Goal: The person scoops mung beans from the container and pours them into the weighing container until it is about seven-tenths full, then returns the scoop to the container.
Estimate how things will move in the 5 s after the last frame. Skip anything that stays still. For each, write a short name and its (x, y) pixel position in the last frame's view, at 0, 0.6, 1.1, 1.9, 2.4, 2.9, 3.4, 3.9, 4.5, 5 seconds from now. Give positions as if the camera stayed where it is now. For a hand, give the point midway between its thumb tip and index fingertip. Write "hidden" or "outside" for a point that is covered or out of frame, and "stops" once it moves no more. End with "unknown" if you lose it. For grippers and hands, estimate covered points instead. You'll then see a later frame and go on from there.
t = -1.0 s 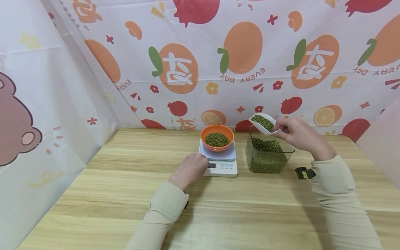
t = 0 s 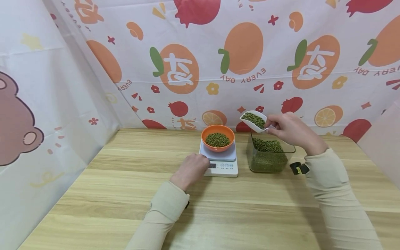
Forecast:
white plastic scoop: (254, 122) (246, 121) (243, 121) (237, 125) (234, 131) (232, 131) (231, 125) (232, 122) (231, 123) (235, 121)
right hand: (257, 131) (250, 129) (246, 129) (237, 130) (232, 135) (229, 134) (231, 122) (230, 118) (229, 122) (235, 120)

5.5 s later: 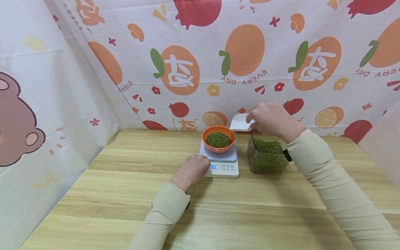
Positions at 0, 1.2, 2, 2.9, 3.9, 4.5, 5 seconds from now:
white plastic scoop: (241, 123) (255, 121) (263, 125) (269, 130) (272, 141) (274, 146) (275, 150)
right hand: (240, 125) (256, 125) (263, 127) (268, 131) (270, 141) (270, 145) (271, 147)

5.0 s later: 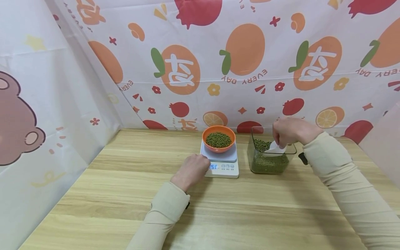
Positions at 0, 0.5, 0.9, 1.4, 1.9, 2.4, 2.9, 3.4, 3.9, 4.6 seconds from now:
white plastic scoop: (275, 149) (276, 151) (275, 153) (273, 154) (272, 155) (270, 155) (269, 154) (263, 151) (260, 148) (260, 148)
right hand: (271, 147) (272, 148) (272, 150) (272, 151) (267, 152) (265, 152) (265, 152) (262, 149) stops

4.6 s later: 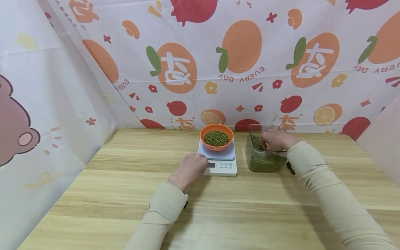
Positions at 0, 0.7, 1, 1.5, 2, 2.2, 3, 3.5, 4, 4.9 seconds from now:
white plastic scoop: (258, 146) (258, 145) (258, 143) (259, 141) (259, 141) (260, 139) (265, 138) (267, 136) (269, 131) (269, 128)
right hand: (258, 149) (257, 149) (258, 148) (259, 147) (260, 145) (262, 144) (268, 144) (270, 145) (270, 142) (271, 140)

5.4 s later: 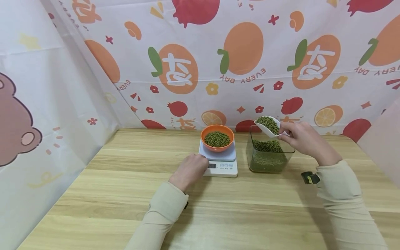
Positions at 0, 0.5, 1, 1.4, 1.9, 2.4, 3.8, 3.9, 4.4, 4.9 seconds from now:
white plastic scoop: (268, 126) (262, 125) (255, 123) (251, 123) (247, 124) (242, 126) (233, 129) (231, 129) (231, 127) (232, 123)
right hand: (270, 138) (265, 135) (259, 133) (254, 133) (250, 133) (244, 134) (232, 133) (232, 132) (229, 130) (232, 124)

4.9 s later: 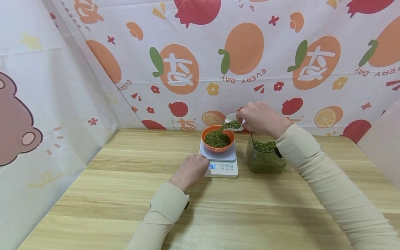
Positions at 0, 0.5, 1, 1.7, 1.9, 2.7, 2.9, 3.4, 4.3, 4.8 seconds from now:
white plastic scoop: (233, 123) (234, 118) (234, 118) (233, 118) (233, 119) (236, 119) (239, 120) (242, 122) (251, 122) (259, 122)
right hand: (232, 124) (235, 119) (236, 117) (235, 116) (234, 117) (239, 118) (242, 120) (245, 122) (255, 123) (261, 124)

